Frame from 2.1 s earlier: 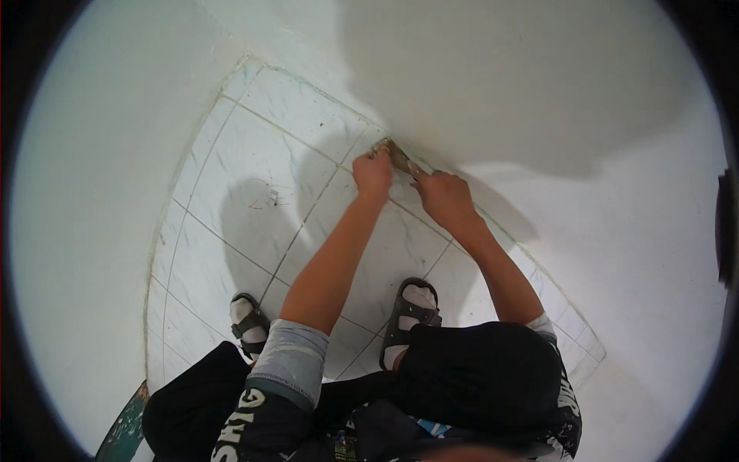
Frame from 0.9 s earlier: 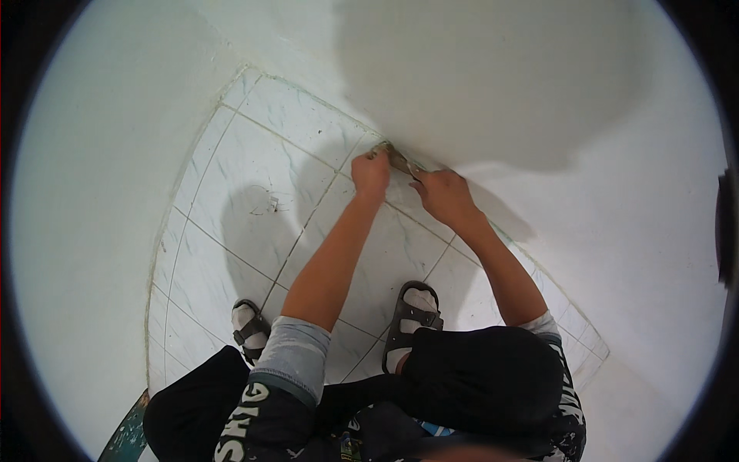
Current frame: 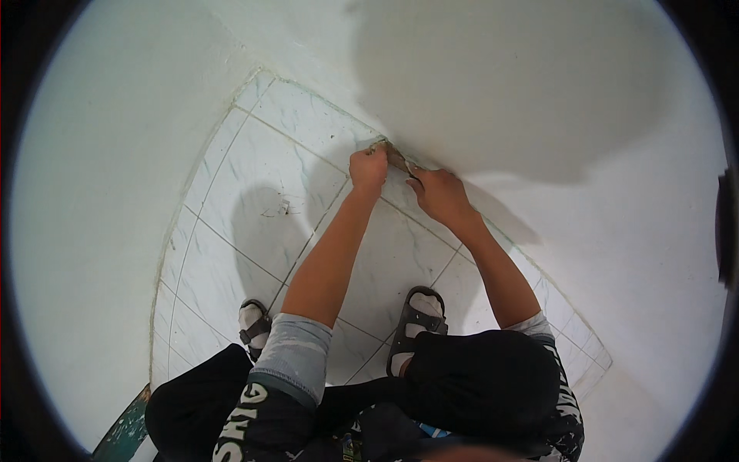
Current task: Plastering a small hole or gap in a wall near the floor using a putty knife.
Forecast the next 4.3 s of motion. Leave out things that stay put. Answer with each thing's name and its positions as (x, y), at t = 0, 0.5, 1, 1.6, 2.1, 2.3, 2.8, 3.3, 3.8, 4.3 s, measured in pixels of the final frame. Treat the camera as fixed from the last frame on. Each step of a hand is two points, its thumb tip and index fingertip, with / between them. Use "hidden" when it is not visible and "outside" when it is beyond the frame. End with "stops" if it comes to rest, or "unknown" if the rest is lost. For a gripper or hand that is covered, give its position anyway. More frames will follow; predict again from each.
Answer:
metal putty knife with black handle: (403, 165) (438, 194) (375, 143) (362, 136) (374, 146) (417, 182) (443, 237) (365, 203) (316, 215) (320, 217)
left hand: (382, 146)/(383, 161) (418, 171)/(417, 188) (351, 128)/(355, 142) (338, 120)/(339, 131) (354, 127)/(351, 142) (401, 159)/(395, 174) (374, 226)/(377, 202) (272, 219)/(272, 219) (229, 249)/(245, 262) (262, 283)/(256, 278)
right hand: (412, 184)/(416, 178) (446, 212)/(447, 201) (382, 161)/(385, 153) (367, 151)/(371, 143) (381, 164)/(383, 152) (425, 204)/(425, 185) (452, 259)/(457, 240) (381, 223)/(378, 202) (329, 238)/(325, 214) (273, 280)/(258, 279)

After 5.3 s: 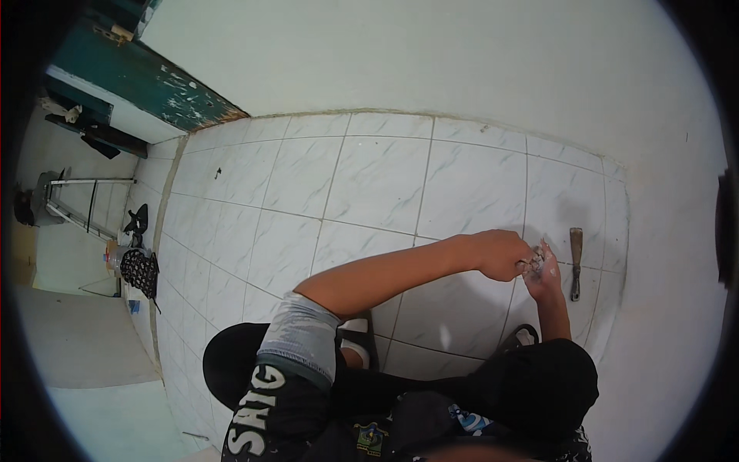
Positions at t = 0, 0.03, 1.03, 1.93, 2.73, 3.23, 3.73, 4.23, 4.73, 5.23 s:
metal putty knife with black handle: (576, 262) (576, 262) (576, 262) (577, 256) (560, 288) (555, 293) (558, 292) (564, 292) (565, 289) (559, 288)
left hand: (519, 269)/(514, 267) (516, 268)/(509, 266) (327, 327)/(305, 313) (491, 294)/(482, 281) (561, 271)/(552, 279) (568, 274)/(560, 284) (569, 274)/(559, 283) (576, 273)/(568, 284) (576, 272)/(564, 280) (570, 271)/(559, 280)
right hand: (544, 239)/(538, 248) (541, 237)/(536, 248) (547, 247)/(542, 249) (566, 269)/(576, 262) (559, 308)/(569, 297) (555, 308)/(565, 299) (560, 309)/(568, 300) (565, 311)/(577, 298) (574, 306)/(578, 298) (561, 306)/(569, 297)

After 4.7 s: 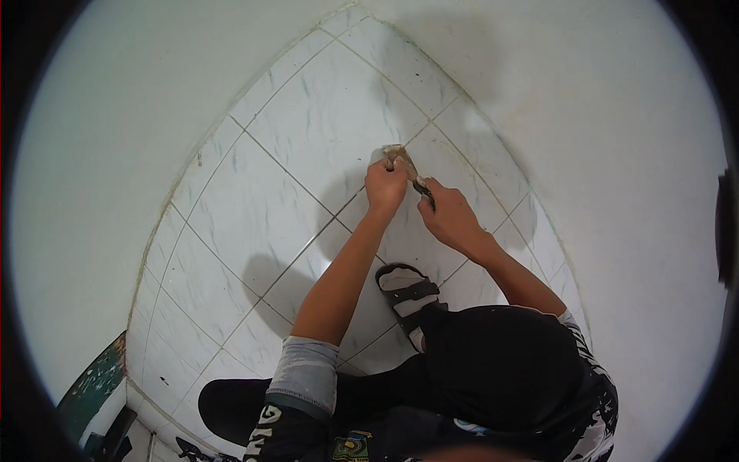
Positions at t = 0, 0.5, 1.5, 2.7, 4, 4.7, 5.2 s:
metal putty knife with black handle: (412, 176) (406, 180) (392, 186) (399, 199) (407, 183) (402, 204) (399, 219)
left hand: (400, 159)/(398, 177) (394, 164)/(394, 180) (381, 173)/(384, 192) (387, 188)/(392, 203) (393, 173)/(397, 191) (390, 191)/(391, 207) (386, 210)/(388, 226)
right hand: (427, 203)/(424, 186) (417, 212)/(417, 192) (407, 220)/(403, 203) (417, 234)/(410, 216) (425, 207)/(421, 191) (424, 240)/(413, 215) (418, 255)/(407, 233)

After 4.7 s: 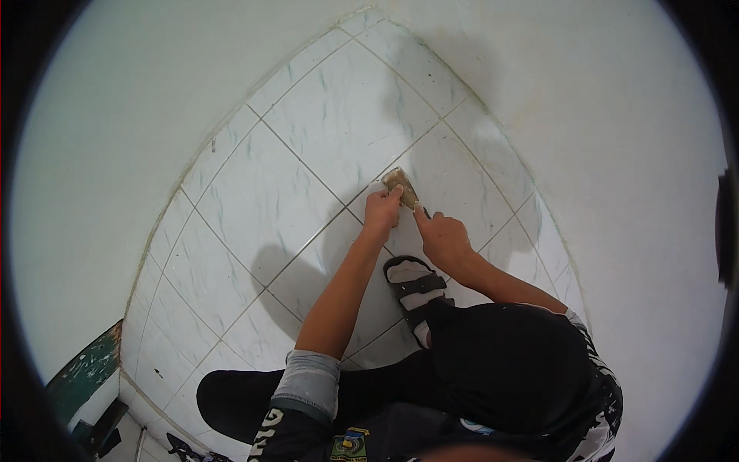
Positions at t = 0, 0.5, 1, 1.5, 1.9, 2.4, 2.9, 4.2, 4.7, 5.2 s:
metal putty knife with black handle: (411, 200) (406, 216) (394, 208) (415, 221) (414, 216) (443, 214) (442, 170) (415, 133) (394, 111) (394, 125)
left hand: (400, 185)/(400, 201) (396, 203)/(398, 219) (384, 192)/(384, 208) (405, 207)/(405, 225) (404, 204)/(404, 220) (441, 216)/(434, 222) (440, 197)/(446, 174) (420, 165)/(416, 132) (396, 143)/(394, 112) (398, 154)/(396, 128)
right hand: (432, 233)/(422, 208) (426, 247)/(416, 225) (414, 237)/(405, 218) (434, 251)/(426, 230) (432, 244)/(427, 225) (452, 242)/(454, 230) (451, 205)/(451, 187) (429, 162)/(426, 150) (404, 139)/(404, 134) (408, 157)/(408, 149)

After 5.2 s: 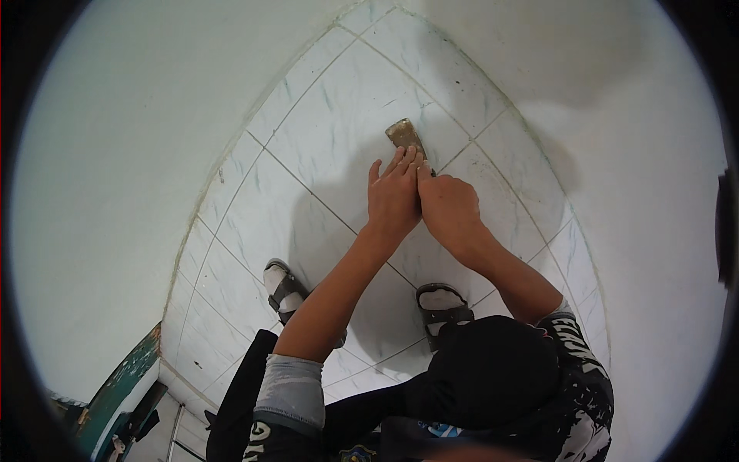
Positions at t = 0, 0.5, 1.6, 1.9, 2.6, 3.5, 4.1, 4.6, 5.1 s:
metal putty knife with black handle: (416, 150) (406, 133) (385, 166) (365, 161) (289, 170) (272, 141) (269, 142) (270, 140) (266, 146)
left hand: (421, 183)/(418, 153) (398, 159)/(406, 132) (330, 257)/(337, 244) (329, 238)/(336, 230) (281, 164)/(298, 172) (270, 128)/(281, 133) (269, 128)/(281, 131) (272, 127)/(282, 131) (266, 131)/(277, 136)
right hand: (431, 193)/(432, 181) (422, 173)/(419, 156) (401, 194)/(400, 179) (384, 186)/(384, 175) (298, 206)/(291, 181) (270, 171)/(272, 167) (263, 168)/(266, 167) (261, 167)/(265, 166) (259, 174)/(262, 172)

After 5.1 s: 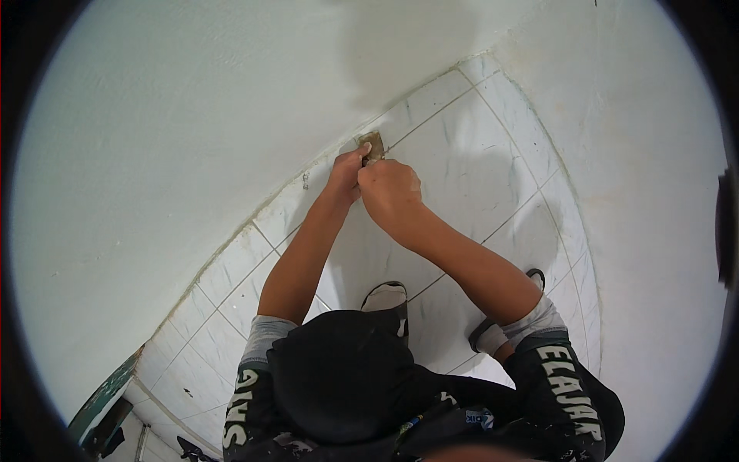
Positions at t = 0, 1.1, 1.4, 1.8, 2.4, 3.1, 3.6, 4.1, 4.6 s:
left hand: (367, 144)/(375, 152) (366, 142)/(375, 155) (370, 151)/(374, 168) (372, 145)/(374, 161) (366, 137)/(375, 149) (366, 141)/(378, 152) stops
right hand: (379, 187)/(379, 185) (374, 186)/(373, 185) (372, 202)/(372, 201) (375, 193)/(376, 192) (377, 177)/(378, 175) (377, 186)/(377, 182) (378, 180)/(380, 176) (379, 182)/(378, 182) (395, 180)/(394, 181)

